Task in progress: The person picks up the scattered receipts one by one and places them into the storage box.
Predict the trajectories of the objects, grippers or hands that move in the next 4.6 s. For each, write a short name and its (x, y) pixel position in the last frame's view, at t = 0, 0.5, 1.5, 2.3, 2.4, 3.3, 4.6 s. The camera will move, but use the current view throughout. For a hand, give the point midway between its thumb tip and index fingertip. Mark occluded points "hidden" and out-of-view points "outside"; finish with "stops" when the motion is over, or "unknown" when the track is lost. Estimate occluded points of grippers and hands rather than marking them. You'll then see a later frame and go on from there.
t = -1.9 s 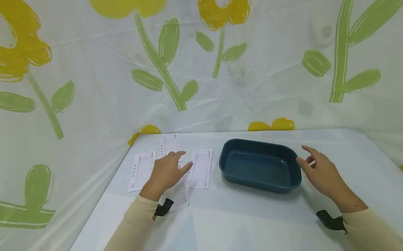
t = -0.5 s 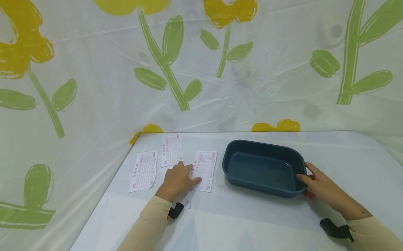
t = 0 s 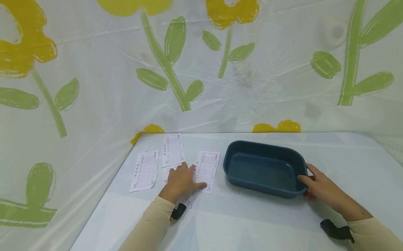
left hand: (199, 178) (199, 178) (200, 179) (201, 178) (202, 178) (201, 173) (197, 163)

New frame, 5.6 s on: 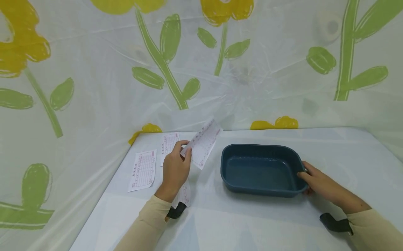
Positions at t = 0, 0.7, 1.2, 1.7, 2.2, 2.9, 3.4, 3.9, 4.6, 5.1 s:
white printed paper receipt: (203, 144) (210, 144) (223, 154) (233, 164) (241, 166) (253, 170) (254, 171) (254, 171) (257, 172) (258, 177)
left hand: (188, 145) (195, 147) (204, 153) (216, 159) (224, 158) (235, 160) (236, 160) (236, 159) (236, 161) (237, 163)
right hand: (295, 168) (294, 168) (293, 168) (294, 168) (294, 166) (293, 162) (289, 161) (288, 163) unknown

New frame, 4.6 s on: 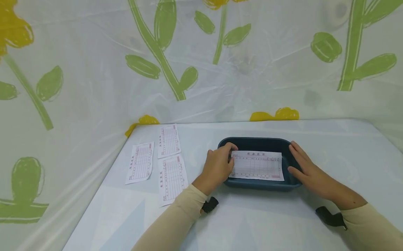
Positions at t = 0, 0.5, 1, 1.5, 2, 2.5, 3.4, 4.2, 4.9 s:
white printed paper receipt: (256, 165) (257, 170) (259, 171) stops
left hand: (235, 154) (236, 157) (236, 159) (236, 159) (235, 157) (233, 153) (212, 143) (180, 151) (147, 159)

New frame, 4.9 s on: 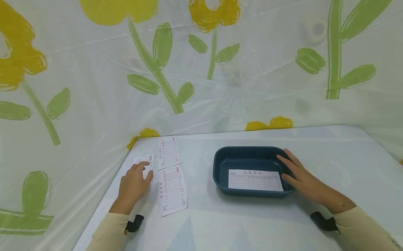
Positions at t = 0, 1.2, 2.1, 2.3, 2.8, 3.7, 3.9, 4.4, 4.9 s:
white printed paper receipt: (144, 166) (141, 171) (141, 171) (142, 170) (144, 169) (141, 166) (142, 162) (144, 157) (152, 155)
left hand: (147, 168) (137, 180) (137, 179) (137, 178) (137, 178) (129, 172) (128, 168) (131, 163) (138, 160)

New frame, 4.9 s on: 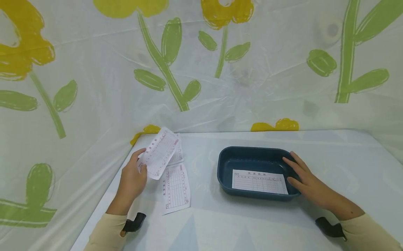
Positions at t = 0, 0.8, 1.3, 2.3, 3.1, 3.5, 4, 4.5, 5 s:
white printed paper receipt: (159, 153) (177, 149) (190, 147) (217, 150) (236, 157) (243, 159) (249, 164) (251, 165) (253, 170)
left hand: (142, 157) (162, 150) (175, 149) (200, 150) (216, 152) (223, 152) (230, 154) (233, 155) (236, 158)

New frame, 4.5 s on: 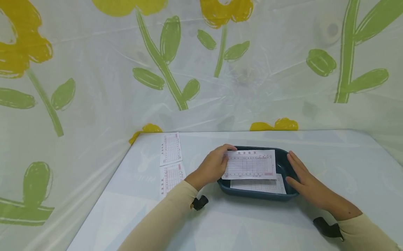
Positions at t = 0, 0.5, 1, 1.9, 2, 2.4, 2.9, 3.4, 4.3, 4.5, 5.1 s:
white printed paper receipt: (249, 165) (251, 170) (250, 172) (249, 175) stops
left hand: (232, 154) (234, 157) (235, 159) (234, 165) (234, 165) (233, 166) (234, 171) (238, 166) (211, 158) (203, 159) (183, 164)

